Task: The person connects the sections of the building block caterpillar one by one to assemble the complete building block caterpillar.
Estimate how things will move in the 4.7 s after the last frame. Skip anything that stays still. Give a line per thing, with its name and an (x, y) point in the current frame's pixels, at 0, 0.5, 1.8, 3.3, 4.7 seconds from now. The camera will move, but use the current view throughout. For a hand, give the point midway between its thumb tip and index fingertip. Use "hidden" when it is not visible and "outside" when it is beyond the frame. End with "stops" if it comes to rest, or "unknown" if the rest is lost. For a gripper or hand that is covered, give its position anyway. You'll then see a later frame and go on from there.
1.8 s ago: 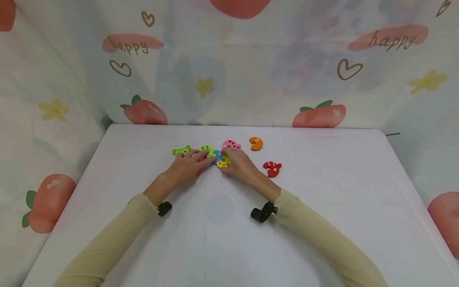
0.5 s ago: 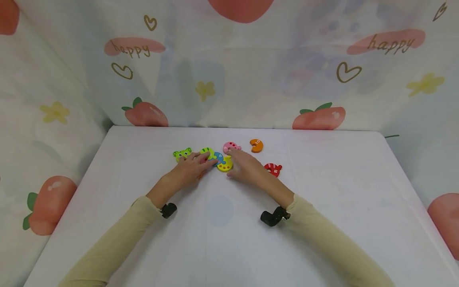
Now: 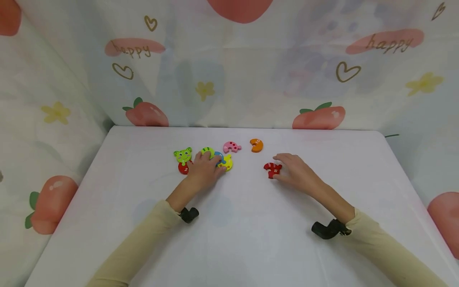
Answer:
caterpillar block chain with green head: (197, 159) (197, 159) (206, 162) stops
yellow dotted caterpillar block: (227, 163) (227, 163) (235, 168) stops
red striped caterpillar block: (273, 169) (272, 169) (255, 159) (241, 162) (242, 163)
left hand: (230, 164) (233, 163) (242, 168) stops
right hand: (281, 168) (280, 172) (260, 161) (247, 163) (235, 152)

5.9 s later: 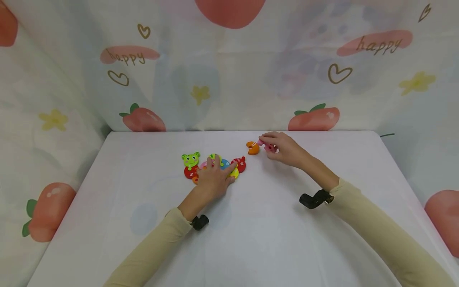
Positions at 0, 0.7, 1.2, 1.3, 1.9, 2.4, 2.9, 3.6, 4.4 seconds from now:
caterpillar block chain with green head: (204, 166) (204, 166) (203, 166) (203, 166) (204, 166) (203, 166) (204, 166) (204, 165) (215, 161)
yellow dotted caterpillar block: (234, 173) (234, 174) (234, 173) (234, 174) (234, 174) (234, 173) (234, 174) (235, 174) (244, 170)
red striped caterpillar block: (239, 164) (239, 166) (239, 165) (239, 166) (239, 166) (240, 165) (239, 166) (240, 166) (250, 163)
pink dotted caterpillar block: (268, 146) (250, 156) (247, 157) (247, 157) (246, 158) (245, 158) (246, 159) (246, 159) (256, 156)
orange caterpillar tail block: (253, 147) (253, 147) (253, 147) (253, 147) (253, 147) (253, 147) (253, 148) (254, 149) (269, 161)
left hand: (242, 172) (243, 172) (243, 172) (243, 172) (243, 172) (243, 172) (243, 172) (243, 172) (253, 169)
right hand: (270, 146) (255, 157) (252, 158) (251, 158) (251, 160) (252, 161) (256, 151) (258, 151) (273, 161)

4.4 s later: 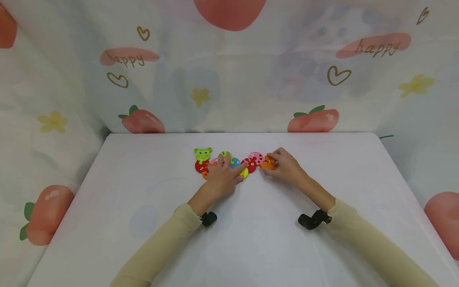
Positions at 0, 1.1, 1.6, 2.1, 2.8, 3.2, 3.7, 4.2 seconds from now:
caterpillar block chain with green head: (214, 163) (219, 162) (222, 160) (228, 162) stops
red striped caterpillar block: (250, 165) (253, 165) (258, 163) stops
pink dotted caterpillar block: (256, 158) (260, 157) (264, 157) (267, 157) stops
left hand: (252, 171) (256, 170) (256, 167) (224, 163) stops
right hand: (273, 163) (273, 165) (278, 166) (280, 166) stops

